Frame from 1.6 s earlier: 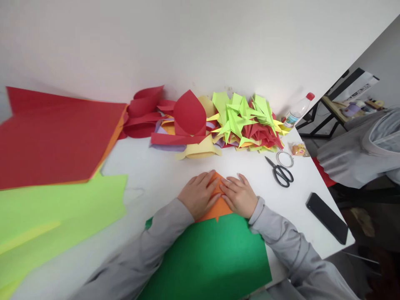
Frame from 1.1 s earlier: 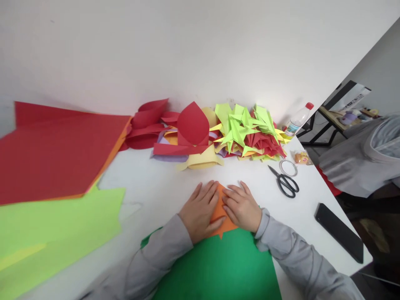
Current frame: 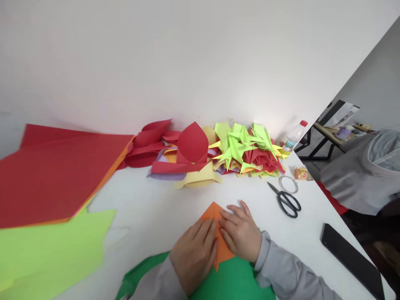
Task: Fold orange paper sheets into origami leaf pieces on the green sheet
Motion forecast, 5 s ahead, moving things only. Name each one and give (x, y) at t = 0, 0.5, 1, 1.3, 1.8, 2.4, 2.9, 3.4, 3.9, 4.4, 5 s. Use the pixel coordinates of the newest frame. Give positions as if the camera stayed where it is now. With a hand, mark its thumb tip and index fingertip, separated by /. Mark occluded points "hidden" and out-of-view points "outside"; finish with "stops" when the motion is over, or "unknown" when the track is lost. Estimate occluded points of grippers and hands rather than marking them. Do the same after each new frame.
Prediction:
folded orange paper: (218, 241) (218, 240) (216, 243) (214, 246) (216, 250) stops
left hand: (214, 238)/(217, 225) (213, 236)/(217, 222) (209, 231)/(217, 226) (201, 220)/(210, 219) (205, 224)/(217, 217) (206, 224)/(218, 212) (206, 224)/(219, 211) (208, 228)/(217, 208) (206, 231)/(218, 215) (206, 231)/(218, 219) (207, 232)/(220, 220)
right hand: (222, 229)/(217, 222) (225, 229)/(220, 227) (224, 229)/(219, 224) (224, 234)/(218, 227) (224, 233)/(221, 227) (221, 235)/(222, 221) (218, 240)/(220, 221) (228, 222)/(226, 225) (226, 227)/(224, 227) (232, 219)/(230, 220) (232, 221)/(228, 221)

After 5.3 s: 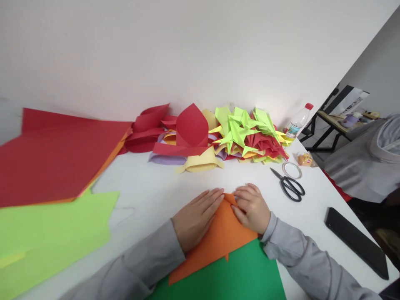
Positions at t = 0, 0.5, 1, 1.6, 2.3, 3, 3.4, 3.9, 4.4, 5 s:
left hand: (210, 213)/(226, 196) (225, 230)/(228, 198) (224, 231)/(229, 200) (226, 236)/(229, 203) (226, 236)/(229, 203) (227, 237)/(229, 204) (226, 237)/(229, 204) (227, 236)/(231, 204) (226, 235)/(231, 204) (223, 228)/(225, 202)
right hand: (233, 206)/(231, 207) (232, 208)/(233, 211) (237, 207)/(234, 207) (239, 205)/(227, 203) (242, 210)/(232, 214) (243, 207)/(233, 216) (246, 205)/(235, 215) (245, 211)/(235, 213) (242, 212)/(232, 211) (238, 213)/(228, 210)

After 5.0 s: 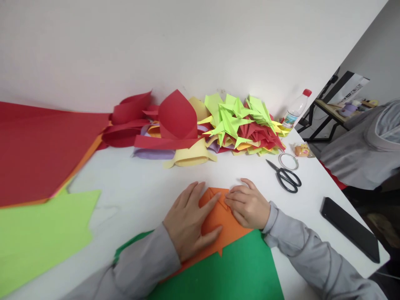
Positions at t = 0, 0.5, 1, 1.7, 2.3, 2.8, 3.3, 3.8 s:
left hand: (217, 222)/(219, 196) (218, 224)/(219, 197) (220, 231)/(224, 200) (221, 233)/(224, 200) (222, 233)/(226, 200) (221, 232)/(226, 202) (221, 234)/(227, 201) (221, 238)/(229, 206)
right hand: (232, 207)/(222, 205) (232, 207)/(223, 204) (228, 208)/(222, 199) (223, 207)/(220, 195) (227, 204)/(221, 199) (237, 198)/(222, 197) (234, 199)/(224, 187) (233, 201)/(223, 199)

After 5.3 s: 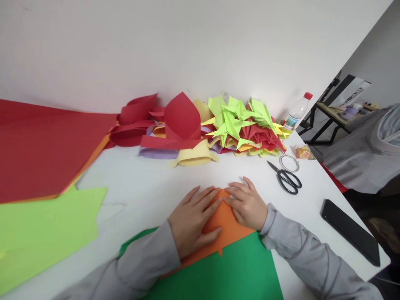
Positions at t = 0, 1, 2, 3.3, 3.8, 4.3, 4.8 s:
folded orange paper: (218, 223) (220, 227) (219, 229) (221, 228) (221, 227) (221, 228) (230, 221)
left hand: (217, 225)/(222, 200) (218, 218)/(223, 203) (215, 214)/(221, 202) (219, 217)/(221, 203) (218, 218)/(221, 202) (213, 216)/(220, 200) (213, 213)/(219, 198)
right hand: (232, 205)/(223, 200) (213, 215)/(215, 192) (219, 218)/(225, 216) (223, 202)/(223, 199) (230, 202)/(236, 204) (225, 213)/(225, 204) (233, 197)/(226, 196)

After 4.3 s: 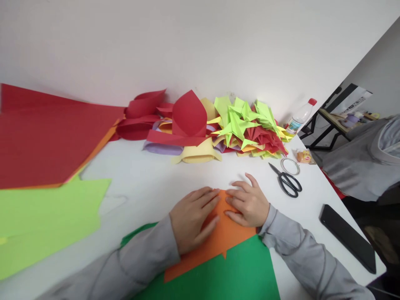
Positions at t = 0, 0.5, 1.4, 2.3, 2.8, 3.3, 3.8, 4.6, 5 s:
folded orange paper: (222, 227) (231, 220) (220, 236) stops
left hand: (214, 214)/(222, 199) (214, 212)/(221, 197) (211, 217)/(223, 203) (205, 215)/(215, 216) (214, 229)/(211, 217) (215, 226)/(207, 217) (215, 226)/(207, 215) (215, 222)/(206, 218) (214, 219)/(206, 217)
right hand: (226, 212)/(226, 203) (234, 197)/(227, 196) (227, 233)/(233, 218) (222, 202)/(221, 192) (223, 201)/(221, 193) (224, 201)/(221, 191) (224, 201)/(220, 193) (223, 203)/(221, 187) (223, 203)/(221, 192)

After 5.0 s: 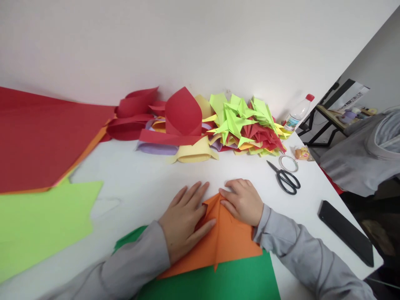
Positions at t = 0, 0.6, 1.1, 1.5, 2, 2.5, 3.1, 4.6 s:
left hand: (212, 219)/(204, 217) (208, 218)/(205, 217) (210, 218)/(205, 218) (197, 219)/(204, 213) (209, 233)/(209, 212) (207, 232)/(207, 220) (207, 232)/(210, 216) (209, 232)/(213, 212)
right hand: (221, 203)/(219, 192) (221, 204)/(213, 193) (213, 236)/(208, 196) (213, 238)/(207, 196) (212, 238)/(205, 202) (211, 239)/(204, 202) (211, 237)/(204, 201) (214, 227)/(219, 185)

